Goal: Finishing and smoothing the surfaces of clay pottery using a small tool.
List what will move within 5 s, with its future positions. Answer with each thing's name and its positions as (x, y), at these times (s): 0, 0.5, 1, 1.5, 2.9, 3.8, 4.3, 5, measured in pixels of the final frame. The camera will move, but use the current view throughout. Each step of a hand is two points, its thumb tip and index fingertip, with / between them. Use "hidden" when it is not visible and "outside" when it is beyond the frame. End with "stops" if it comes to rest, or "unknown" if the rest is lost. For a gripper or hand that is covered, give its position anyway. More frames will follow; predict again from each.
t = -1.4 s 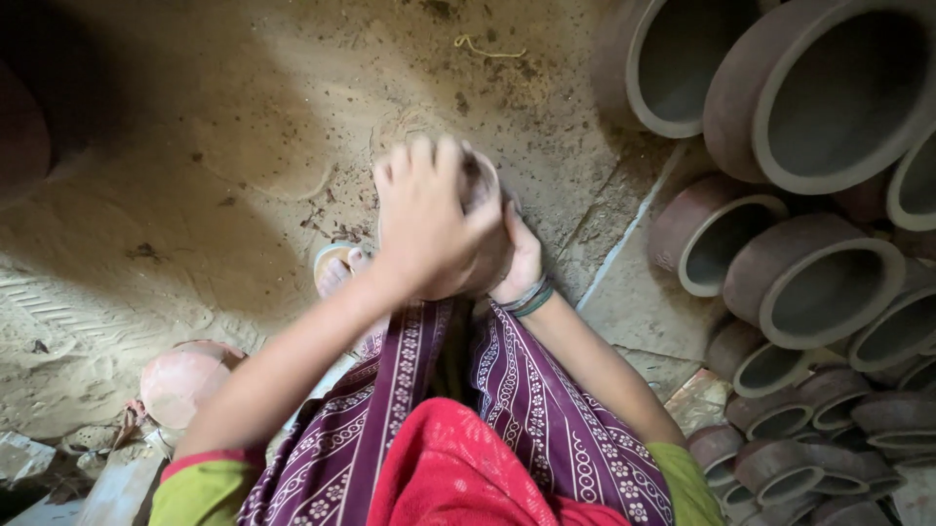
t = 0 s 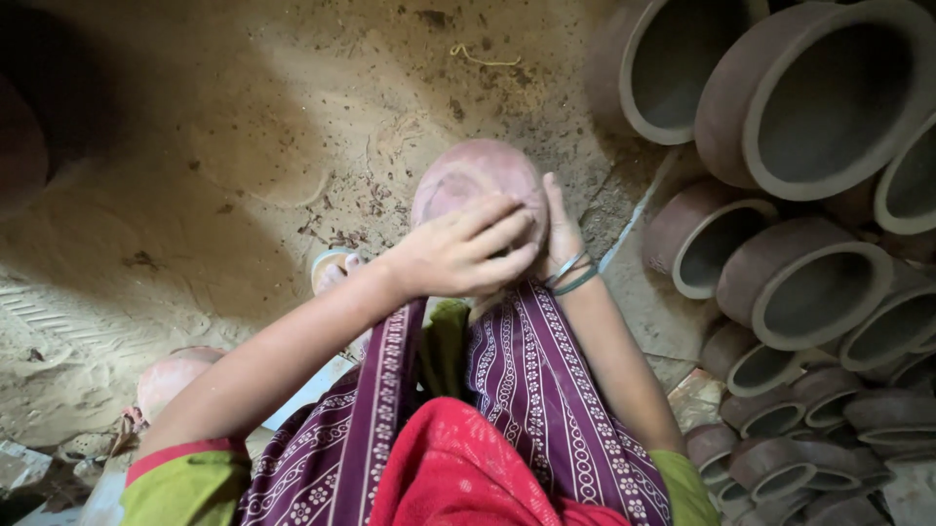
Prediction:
small pinkish clay bowl: (478, 207) (480, 225) (451, 217) (460, 206) (463, 228) (478, 246) (483, 241) (460, 193)
left hand: (500, 264)/(528, 238) (488, 164)/(486, 135) (408, 98)/(435, 92) (403, 235)/(408, 208) (399, 217)/(396, 175) (430, 233)/(440, 193) (450, 207)/(474, 172) (480, 279)/(510, 262)
right hand: (563, 170)/(497, 185) (541, 181)/(502, 179) (469, 313)/(464, 283) (529, 182)/(485, 169) (541, 213)/(488, 200) (539, 206)/(495, 205) (535, 206)/(495, 199) (535, 164)/(498, 164)

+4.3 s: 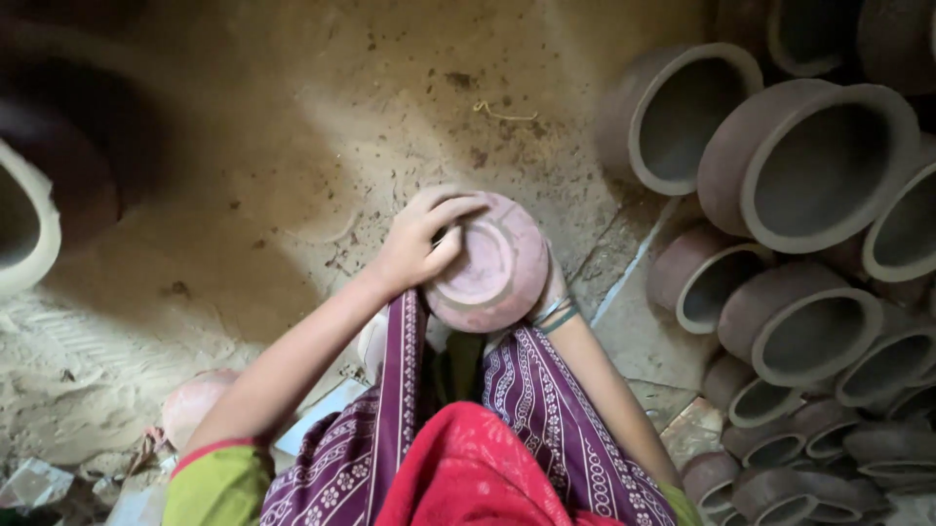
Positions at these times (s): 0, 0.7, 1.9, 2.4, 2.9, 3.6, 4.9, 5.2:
small pinkish clay bowl: (486, 263) (462, 219) (481, 249) (493, 271) (514, 279) (514, 289) (525, 255) (474, 285)
small round smoothing tool: hidden hidden hidden hidden (473, 280) (476, 262) (478, 344) (435, 189)
left hand: (453, 232)/(475, 199) (484, 300)/(511, 282) (493, 326)/(517, 315) (434, 203)/(443, 175) (489, 285)/(483, 235) (505, 295)/(495, 231) (483, 341)/(487, 328) (425, 193)/(454, 189)
right hand: (535, 229)/(497, 223) (534, 189)/(499, 190) (569, 237)/(508, 219) (546, 284)/(531, 245) (587, 272)/(542, 244) (580, 301)/(553, 253) (608, 264)/(545, 237) (531, 358)/(517, 311)

